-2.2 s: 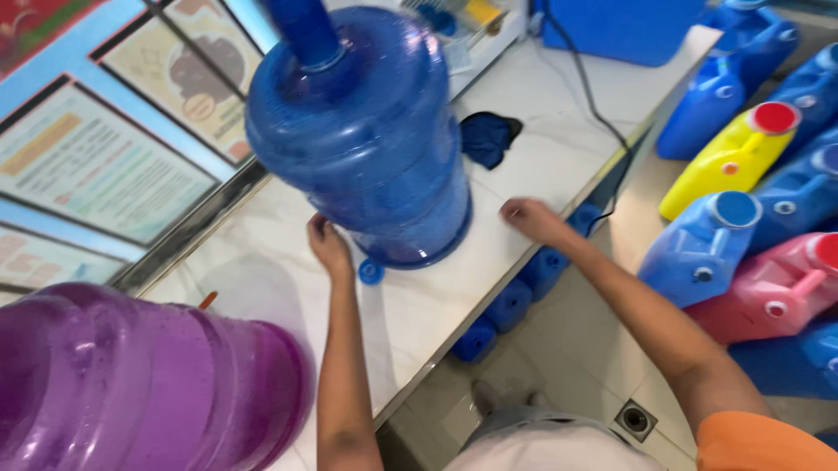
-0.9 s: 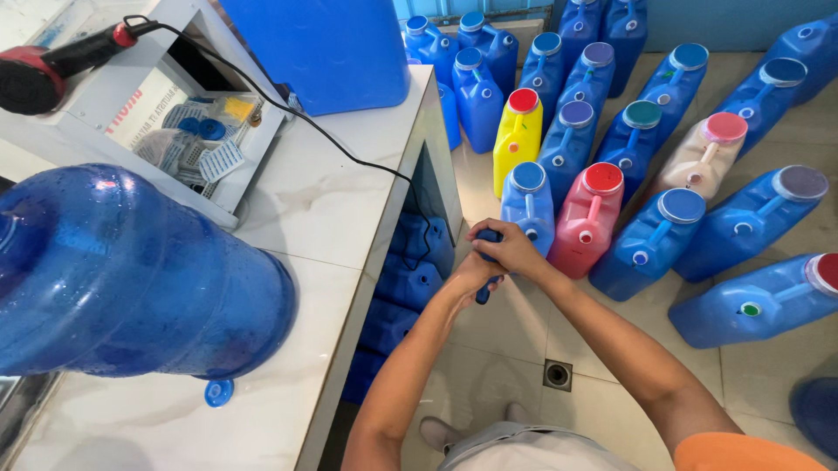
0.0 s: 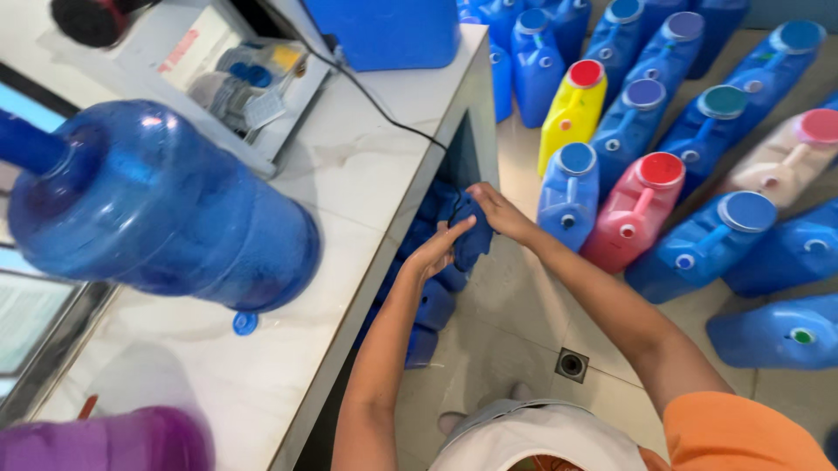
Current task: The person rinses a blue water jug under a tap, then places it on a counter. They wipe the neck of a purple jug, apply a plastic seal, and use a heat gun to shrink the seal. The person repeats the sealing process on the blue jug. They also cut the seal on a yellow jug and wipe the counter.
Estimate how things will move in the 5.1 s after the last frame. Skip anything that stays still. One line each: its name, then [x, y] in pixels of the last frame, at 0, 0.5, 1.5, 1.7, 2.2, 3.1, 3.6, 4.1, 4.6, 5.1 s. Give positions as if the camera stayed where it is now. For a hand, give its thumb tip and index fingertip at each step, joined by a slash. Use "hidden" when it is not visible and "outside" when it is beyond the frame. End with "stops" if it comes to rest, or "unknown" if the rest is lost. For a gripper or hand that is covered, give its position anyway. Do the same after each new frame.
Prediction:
dark blue cloth with black trim: [470, 232] [429, 234] [448, 236] [443, 211] [411, 273] [429, 236] [240, 151] [176, 155] [99, 161] [182, 83]
left hand: [472, 221]/[458, 223] [410, 203]/[404, 204] [406, 234]/[395, 214] [395, 244]/[390, 223] [401, 233]/[395, 225] [424, 259]/[413, 239] [288, 312]/[286, 292] [230, 370]/[234, 356] [172, 326]/[174, 309] [213, 285]/[156, 282]
right hand: [470, 188]/[464, 192] [460, 224]/[455, 213] [484, 195]/[487, 176] [491, 185]/[485, 172] [422, 273]/[412, 240] [459, 219]/[437, 235] [235, 134]/[221, 109] [62, 217]/[73, 189] [136, 221]/[95, 201] [195, 80]/[181, 89]

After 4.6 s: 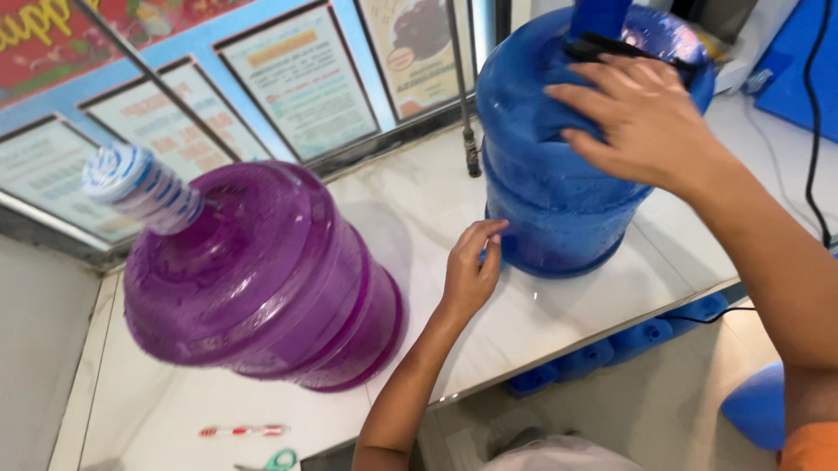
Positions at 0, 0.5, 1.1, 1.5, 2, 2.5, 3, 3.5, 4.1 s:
dark blue cloth with black trim: [628, 59] [664, 22] [577, 206] [482, 154] [597, 247] [507, 258] [635, 162] [608, 225] [403, 186]
round blue jug cap: hidden hidden hidden [457, 270] [455, 278] [446, 279] [518, 255] [513, 255] [371, 379]
left hand: [497, 235]/[504, 221] [530, 221]/[491, 185] [507, 274]/[479, 241] [469, 274]/[448, 254] [469, 279]/[450, 260] [459, 275]/[443, 258] [525, 259]/[480, 223] [516, 260]/[480, 225] [383, 381]/[365, 346]
right hand: [576, 131]/[562, 90] [682, 26]/[648, 26] [521, 240]/[513, 207] [474, 200]/[465, 168] [560, 276]/[542, 257] [510, 278]/[498, 254] [631, 165]/[623, 140] [616, 217]/[605, 214] [417, 184]/[386, 172]

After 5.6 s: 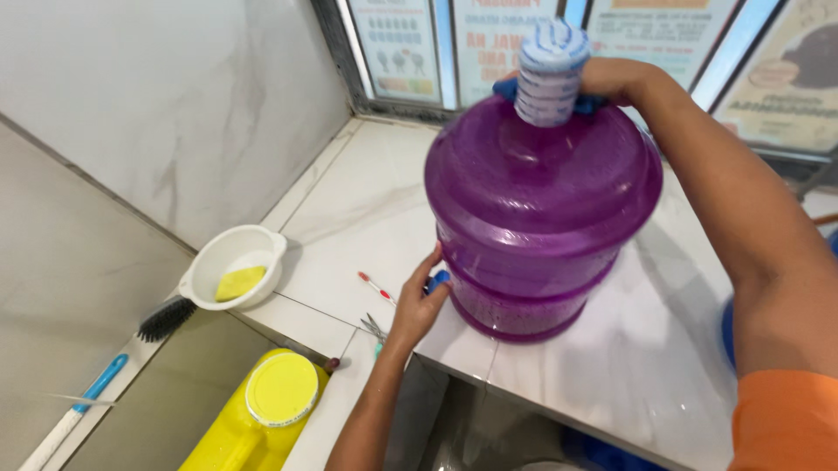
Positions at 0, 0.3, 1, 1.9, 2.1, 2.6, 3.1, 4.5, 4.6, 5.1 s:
dark blue cloth with black trim: [587, 99] [663, 195] [452, 229] [535, 339] [605, 282] [577, 299] [670, 226] [805, 463] outside outside
round blue jug cap: [437, 280] [440, 279] [378, 329] [440, 334] [485, 337] [479, 327] [468, 375] [592, 422] [600, 424] [629, 422]
left hand: [448, 284]/[437, 245] [450, 286]/[442, 242] [381, 332]/[375, 295] [450, 336]/[443, 302] [487, 336]/[459, 302] [485, 331]/[446, 305] [469, 360]/[451, 333] [603, 410]/[597, 389] [612, 406]/[606, 386] [642, 405]/[630, 386]
right hand: [544, 88]/[529, 84] [653, 192]/[637, 171] [461, 260]/[453, 235] [517, 350]/[506, 324] [591, 286]/[616, 246] [584, 282]/[573, 274] [609, 206]/[636, 188] [745, 466]/[743, 425] outside/[790, 441] outside

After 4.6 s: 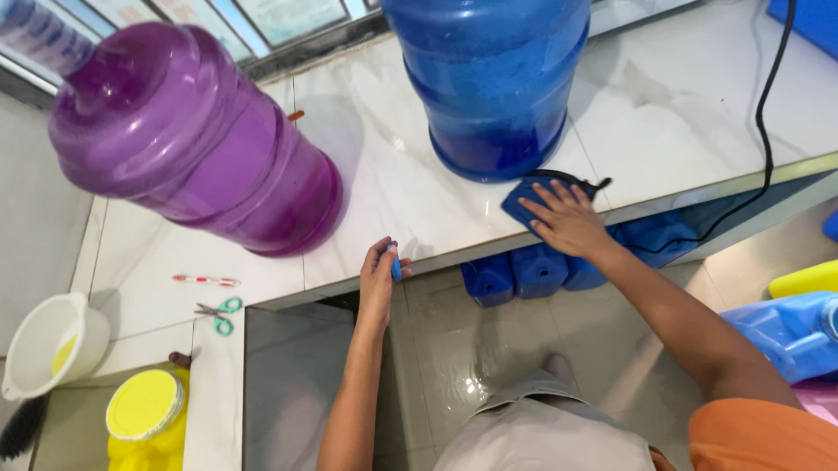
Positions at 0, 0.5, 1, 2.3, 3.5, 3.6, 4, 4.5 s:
dark blue cloth with black trim: [546, 200] [587, 116] [746, 105] [402, 185] stops
round blue jug cap: [395, 266] [421, 252] [455, 226] [367, 204] outside outside outside outside
left hand: [390, 248]/[391, 238] [418, 235]/[415, 227] [452, 211]/[446, 204] [348, 205]/[344, 195] outside outside outside outside
right hand: [533, 223]/[523, 197] [560, 149]/[554, 128] [682, 132]/[698, 104] [539, 159]/[527, 168] [421, 36]/[407, 39] [421, 32]/[407, 36] [436, 34]/[420, 39] outside/[400, 6]

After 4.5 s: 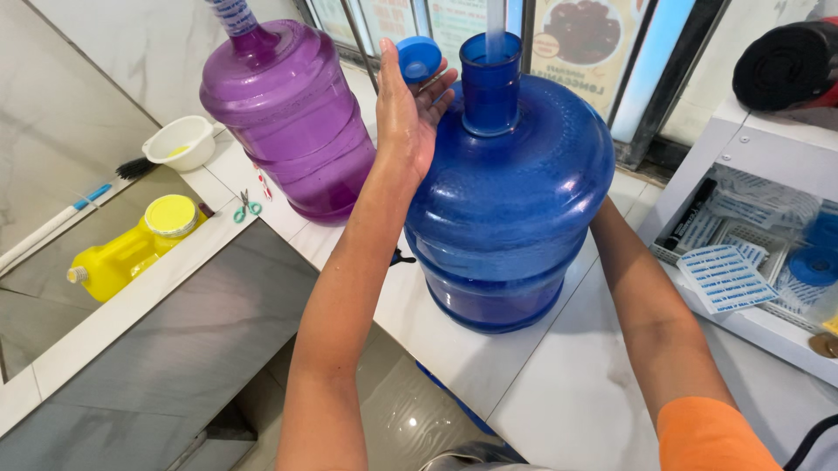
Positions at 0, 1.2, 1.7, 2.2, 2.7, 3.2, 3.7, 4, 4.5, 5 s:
round blue jug cap: [418, 59] [306, 210] [303, 242] [386, 105] [386, 81] [395, 74] [400, 72] [394, 76] [390, 78] [388, 80]
left hand: [381, 46]/[418, 54] [272, 207]/[313, 202] [274, 227]/[303, 228] [363, 102]/[381, 98] [356, 72]/[390, 69] [368, 70]/[394, 58] [373, 76]/[391, 53] [366, 78]/[384, 54] [360, 78]/[383, 56] [358, 79]/[384, 56]
right hand: [552, 137]/[542, 129] [404, 201]/[408, 158] [474, 342]/[475, 338] [570, 171]/[560, 168] [538, 149]/[530, 144] [549, 176]/[542, 170] [555, 157]/[548, 151] [550, 150]/[542, 144] [550, 157]/[542, 149] [555, 190]/[547, 184]

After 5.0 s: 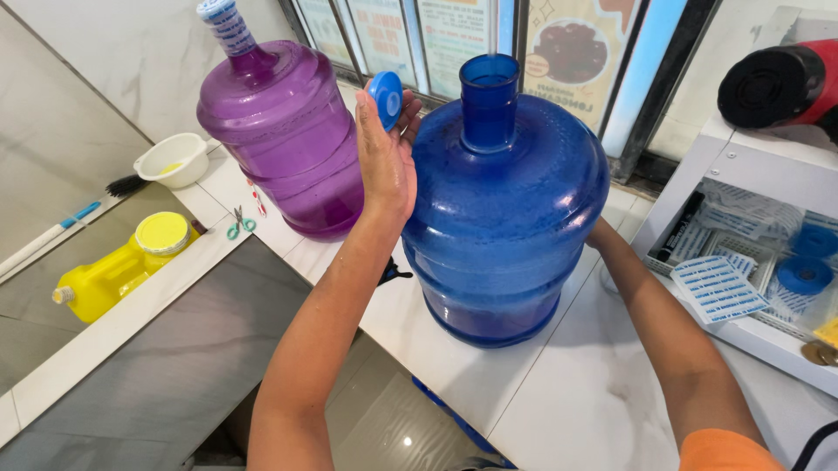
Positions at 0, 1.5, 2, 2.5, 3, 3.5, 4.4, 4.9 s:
round blue jug cap: [385, 101] [377, 104] [403, 73] [499, 56] [500, 83] [503, 75] stops
plastic seal sleeve with blue print: [719, 288] [719, 288] [719, 288] [719, 288] [719, 288] [719, 288] [701, 258] [667, 135]
left hand: [356, 100]/[380, 77] [339, 104]/[379, 96] [372, 70]/[404, 61] [509, 56]/[501, 34] [493, 62]/[523, 49] [483, 62]/[487, 28] [670, 276]/[655, 244] [637, 153]/[653, 150]
right hand: [547, 204]/[539, 198] [530, 197]/[526, 195] [539, 207]/[535, 200] [552, 63]/[557, 23] [502, 115]/[508, 70] [604, 150]/[616, 106] [751, 260]/[741, 260] [759, 151]/[737, 140]

